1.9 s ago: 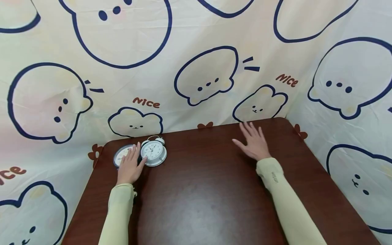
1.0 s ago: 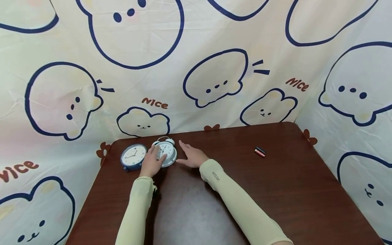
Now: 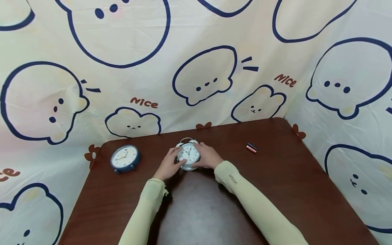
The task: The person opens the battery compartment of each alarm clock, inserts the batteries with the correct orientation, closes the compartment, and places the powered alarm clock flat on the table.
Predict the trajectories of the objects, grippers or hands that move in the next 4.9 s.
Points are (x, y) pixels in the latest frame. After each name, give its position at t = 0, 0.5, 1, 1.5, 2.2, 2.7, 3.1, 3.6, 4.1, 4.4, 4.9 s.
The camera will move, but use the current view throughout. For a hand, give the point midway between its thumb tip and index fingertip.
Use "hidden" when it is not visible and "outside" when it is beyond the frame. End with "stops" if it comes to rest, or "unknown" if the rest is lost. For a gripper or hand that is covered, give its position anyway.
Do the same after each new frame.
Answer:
white twin-bell alarm clock: (189, 155) (201, 156) (204, 156) (204, 156) (206, 154) (204, 155) (205, 158) (204, 157) (210, 157) (206, 157) (203, 157)
left hand: (181, 154) (194, 157) (195, 161) (196, 161) (196, 157) (194, 157) (195, 159) (194, 158) (198, 159) (201, 160) (197, 160)
right hand: (187, 154) (201, 156) (207, 159) (206, 159) (208, 156) (208, 153) (208, 155) (212, 152) (213, 152) (210, 152) (206, 153)

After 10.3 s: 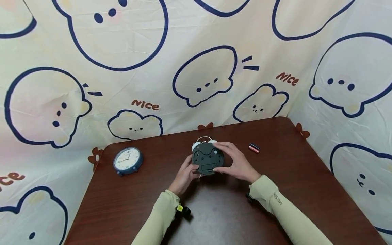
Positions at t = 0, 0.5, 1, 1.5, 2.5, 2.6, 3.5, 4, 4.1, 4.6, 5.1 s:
black battery cover: (208, 167) (206, 168) (206, 169) (207, 169) (207, 168) (207, 168) (208, 164) (213, 156) (216, 154) (226, 144) (234, 140)
right hand: (209, 158) (205, 169) (204, 169) (205, 172) (205, 170) (206, 170) (208, 166) (212, 156) (215, 153) (225, 144) (233, 138)

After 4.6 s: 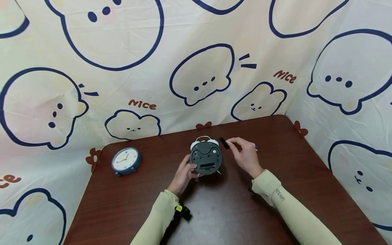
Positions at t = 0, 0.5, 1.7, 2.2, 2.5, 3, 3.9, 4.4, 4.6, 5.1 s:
black battery cover: (224, 143) (232, 138) (233, 142) stops
right hand: (223, 143) (231, 137) (230, 140) (231, 140) (231, 140) (230, 140) (249, 136) (249, 142) stops

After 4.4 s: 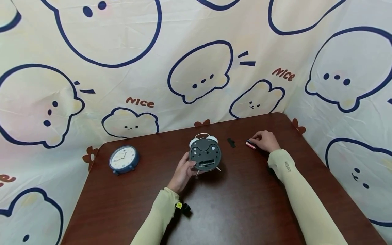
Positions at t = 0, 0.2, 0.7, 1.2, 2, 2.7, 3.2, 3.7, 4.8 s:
blue and black battery: (252, 142) (251, 143) (251, 142) (251, 142) (238, 152) stops
red battery: (251, 146) (251, 146) (251, 146) (251, 146) (242, 152) (235, 157) (235, 156) (235, 155) hidden
right hand: (248, 140) (247, 141) (246, 142) (246, 142) (231, 152) (233, 158) (231, 157) (231, 157) (236, 151)

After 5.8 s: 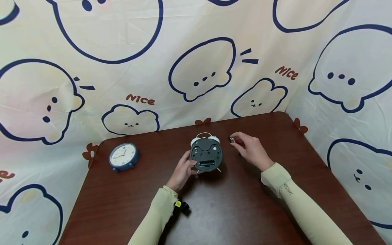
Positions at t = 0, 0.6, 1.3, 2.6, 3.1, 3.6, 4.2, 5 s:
red battery: (232, 140) (226, 141) (225, 144) (223, 144) (222, 146) (218, 144) (222, 151) (219, 148)
right hand: (227, 142) (221, 144) (219, 146) (219, 146) (217, 148) (214, 148) (213, 152) (212, 149)

